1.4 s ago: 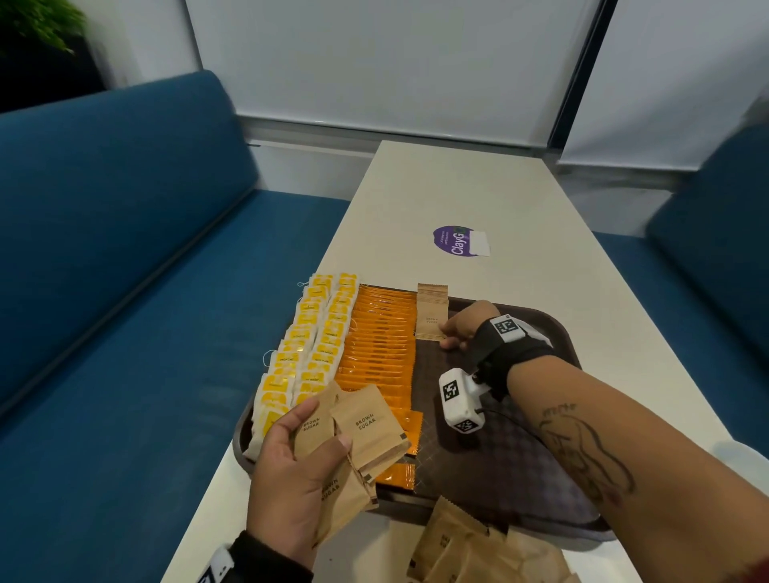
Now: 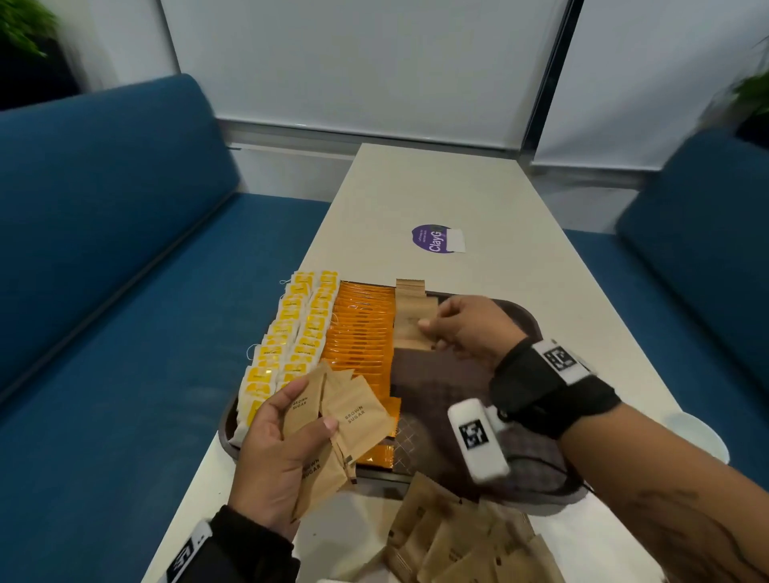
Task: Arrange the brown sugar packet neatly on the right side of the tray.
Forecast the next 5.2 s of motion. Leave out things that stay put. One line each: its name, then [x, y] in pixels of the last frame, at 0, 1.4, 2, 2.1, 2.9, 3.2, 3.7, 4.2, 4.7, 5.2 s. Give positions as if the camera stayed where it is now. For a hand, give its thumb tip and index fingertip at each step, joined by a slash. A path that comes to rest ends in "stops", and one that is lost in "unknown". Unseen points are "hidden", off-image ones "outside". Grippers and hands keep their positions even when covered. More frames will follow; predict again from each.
stack of brown sugar packets: [328, 435] [234, 440] [230, 451] [228, 452] [231, 454] [230, 453] [224, 456] [233, 457] [292, 447] [329, 426]
brown sugar packet: [358, 417] [263, 411] [260, 422] [257, 422] [261, 424] [261, 424] [255, 426] [262, 428] [330, 420] [422, 314]
orange coffee sachet: [377, 456] [377, 456] [377, 456] [377, 456] [377, 456] [377, 456] [338, 434] [340, 416] [369, 418] [369, 418]
orange coffee sachet: [390, 415] [390, 415] [333, 429] [336, 429] [337, 408] [343, 413] [333, 414] hidden hidden hidden
left hand: [336, 422]/[315, 377] [239, 414]/[214, 387] [232, 427]/[206, 396] [238, 421]/[206, 395] [244, 420]/[211, 395] [242, 420]/[209, 396] [235, 425]/[205, 398] [239, 466]/[223, 392] [312, 423]/[279, 382] [335, 405]/[314, 368]
right hand: [418, 326]/[432, 325] [378, 396]/[383, 386] [367, 430]/[370, 407] [368, 430]/[372, 405] [355, 411]/[364, 377] [357, 410]/[370, 385] [355, 444]/[365, 416] [342, 426]/[355, 397] [331, 404]/[347, 399] [430, 321]/[436, 325]

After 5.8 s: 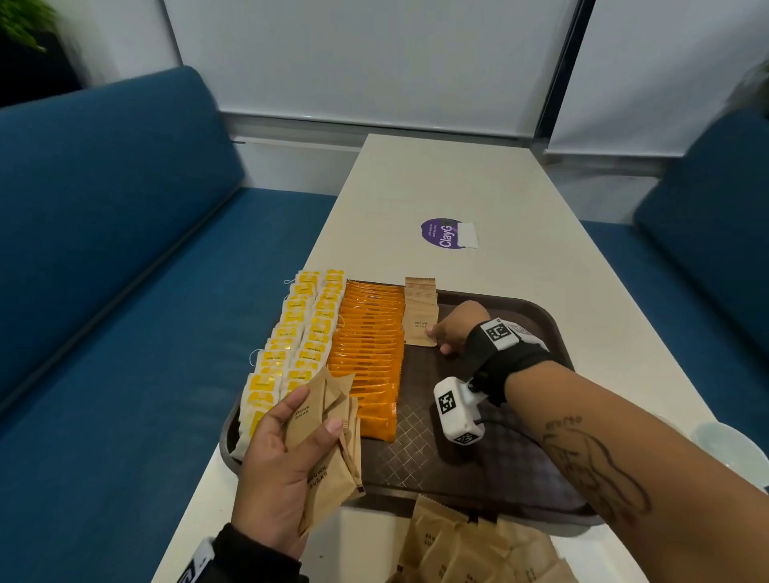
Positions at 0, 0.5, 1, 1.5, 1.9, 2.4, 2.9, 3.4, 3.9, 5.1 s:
stack of brown sugar packets: [328, 448] [331, 451] [333, 457] [338, 461] [335, 461] [378, 505] [385, 524] [345, 463] [344, 471] [378, 509]
brown sugar packet: hidden hidden hidden hidden hidden [361, 434] [369, 431] [433, 324] [421, 336] [422, 342]
brown sugar packet: hidden hidden hidden hidden hidden hidden hidden [335, 399] [331, 405] [374, 429]
left hand: [335, 426]/[314, 381] [340, 431]/[317, 385] [342, 435]/[317, 390] [347, 438]/[325, 391] [345, 441]/[321, 391] [417, 471]/[369, 397] [405, 466]/[365, 395] [358, 433]/[340, 390] [355, 439]/[335, 395] [397, 470]/[341, 389]
right hand: [422, 327]/[440, 337] [431, 328]/[441, 333] [440, 321]/[433, 311] [422, 336]/[437, 325] [423, 335]/[437, 335] [371, 394]/[394, 373] [375, 412]/[395, 415] [443, 317]/[450, 319] [424, 328]/[438, 338] [386, 412]/[391, 400]

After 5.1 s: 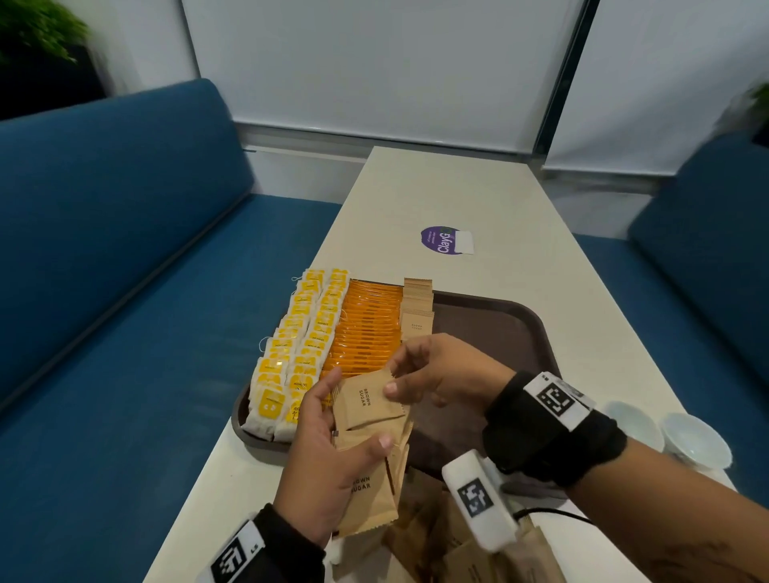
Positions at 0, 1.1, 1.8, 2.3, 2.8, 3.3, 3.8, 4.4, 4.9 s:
stack of brown sugar packets: [373, 469] [365, 466] [354, 472] [356, 470] [379, 473] [372, 477] [357, 470] [362, 472] [388, 473]
brown sugar packet: [371, 398] [437, 325] [416, 335] [415, 334] [417, 336] hidden hidden hidden hidden
brown sugar packet: hidden [378, 417] [366, 417] [367, 414] [392, 413] [418, 348] [416, 343] stops
brown sugar packet: hidden hidden hidden hidden hidden [370, 434] [353, 425] [358, 426] [386, 426]
left hand: [391, 437]/[343, 366] [380, 444]/[361, 390] [372, 443]/[350, 394] [373, 441]/[349, 390] [396, 443]/[379, 390] [391, 443]/[380, 400] [372, 435]/[362, 396] [378, 439]/[366, 399] [405, 445]/[377, 381]
right hand: [382, 388]/[387, 378] [445, 328]/[446, 322] [414, 329]/[428, 326] [426, 313]/[436, 318] [400, 405]/[406, 401] [429, 338]/[428, 328] [417, 335]/[423, 325] [417, 325]/[430, 321] [384, 399]/[391, 398]

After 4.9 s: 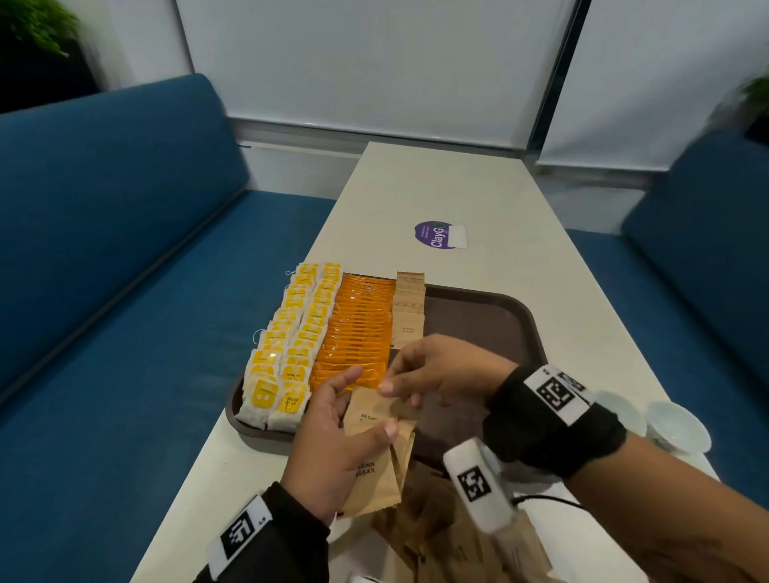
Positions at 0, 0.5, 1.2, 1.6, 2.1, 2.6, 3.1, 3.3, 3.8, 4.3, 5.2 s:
stack of brown sugar packets: [377, 458] [375, 472] [373, 462] [360, 454] [353, 453] [360, 458] [382, 481] [383, 481] [362, 468] [356, 462] [383, 459]
brown sugar packet: [375, 412] [374, 424] [386, 371] [419, 338] [407, 340] [405, 338] [411, 344] [411, 344] hidden hidden hidden
brown sugar packet: hidden hidden hidden [369, 408] [360, 407] [365, 408] [394, 415] [401, 401] [414, 341] [406, 346] [408, 355]
left hand: [394, 431]/[367, 370] [407, 439]/[365, 369] [394, 427]/[372, 379] [376, 425]/[359, 379] [369, 422]/[351, 379] [375, 425]/[354, 376] [404, 442]/[379, 379] [404, 446]/[384, 392] [377, 430]/[364, 393] [371, 426]/[357, 391] [385, 408]/[372, 370]
right hand: [373, 387]/[381, 386] [378, 416]/[387, 406] [401, 352]/[404, 352] [424, 321]/[423, 320] [408, 325]/[414, 326] [408, 315]/[417, 324] [406, 399]/[414, 406] [417, 379]/[424, 390] [428, 326]/[429, 334] [412, 333]/[417, 339] [385, 457]/[392, 440]

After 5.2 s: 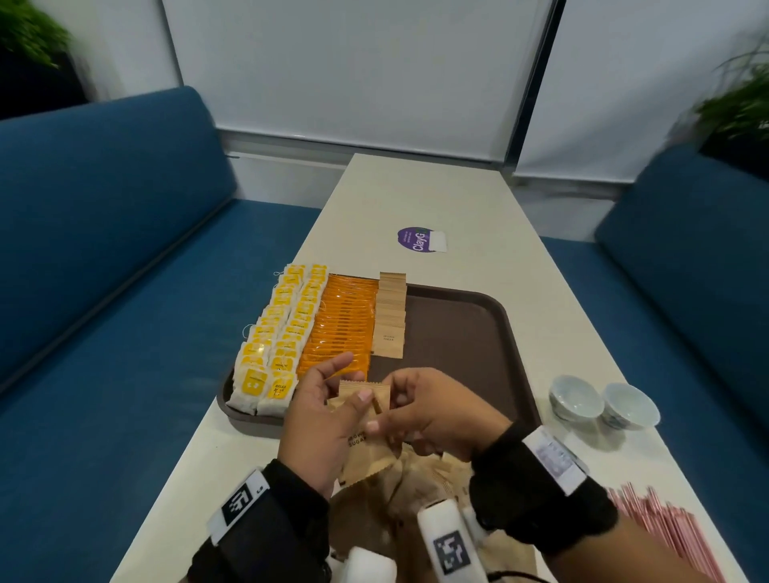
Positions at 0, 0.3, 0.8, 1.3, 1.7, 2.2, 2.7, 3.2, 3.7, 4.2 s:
stack of brown sugar packets: [364, 430] [372, 416] [357, 415] [318, 405] [312, 406] [320, 413] [358, 416] [380, 443] hidden hidden
brown sugar packet: hidden hidden [403, 393] [410, 329] [390, 346] stops
brown sugar packet: hidden hidden hidden hidden hidden hidden hidden [408, 406] [421, 397] [393, 395]
brown sugar packet: hidden hidden hidden hidden hidden hidden hidden hidden [358, 432] [372, 443]
left hand: [366, 387]/[354, 352] [381, 408]/[371, 382] [362, 401]/[370, 383] [321, 386]/[323, 374] [316, 389]/[318, 374] [326, 398]/[327, 382] [366, 407]/[364, 383] [386, 433]/[382, 397] [351, 411]/[370, 398] [371, 403]/[379, 399]
right hand: [365, 427]/[372, 413] [383, 411]/[387, 403] [421, 373]/[410, 384] [426, 327]/[426, 327] [400, 339]/[407, 345] [395, 338]/[399, 342] [397, 369]/[400, 377] [430, 396]/[430, 405] [442, 385]/[438, 393] [401, 396]/[403, 393]

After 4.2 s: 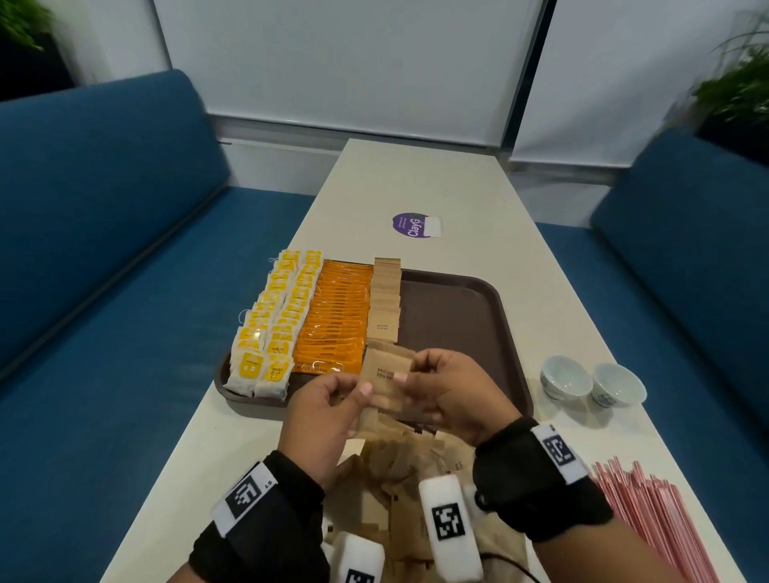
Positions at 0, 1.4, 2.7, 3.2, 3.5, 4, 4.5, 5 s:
brown sugar packet: [387, 375] [382, 332] hidden hidden hidden hidden hidden hidden
brown sugar packet: [367, 421] [342, 401] [383, 339] [382, 347] stops
pile of brown sugar packets: [405, 499] [405, 499] [405, 499] [405, 499] [405, 499] [445, 548] [437, 537] [423, 537]
left hand: [366, 383]/[374, 379] [345, 409]/[340, 374] [328, 409]/[330, 385] [342, 415]/[343, 389] [376, 482]/[364, 412] outside/[418, 434] [431, 572]/[435, 458] [433, 518]/[411, 408]
right hand: [395, 376]/[397, 373] [396, 330]/[397, 334] [395, 345]/[398, 334] [400, 337]/[399, 343] [433, 368]/[444, 358] outside/[451, 452] [453, 560]/[455, 472] [466, 469]/[474, 433]

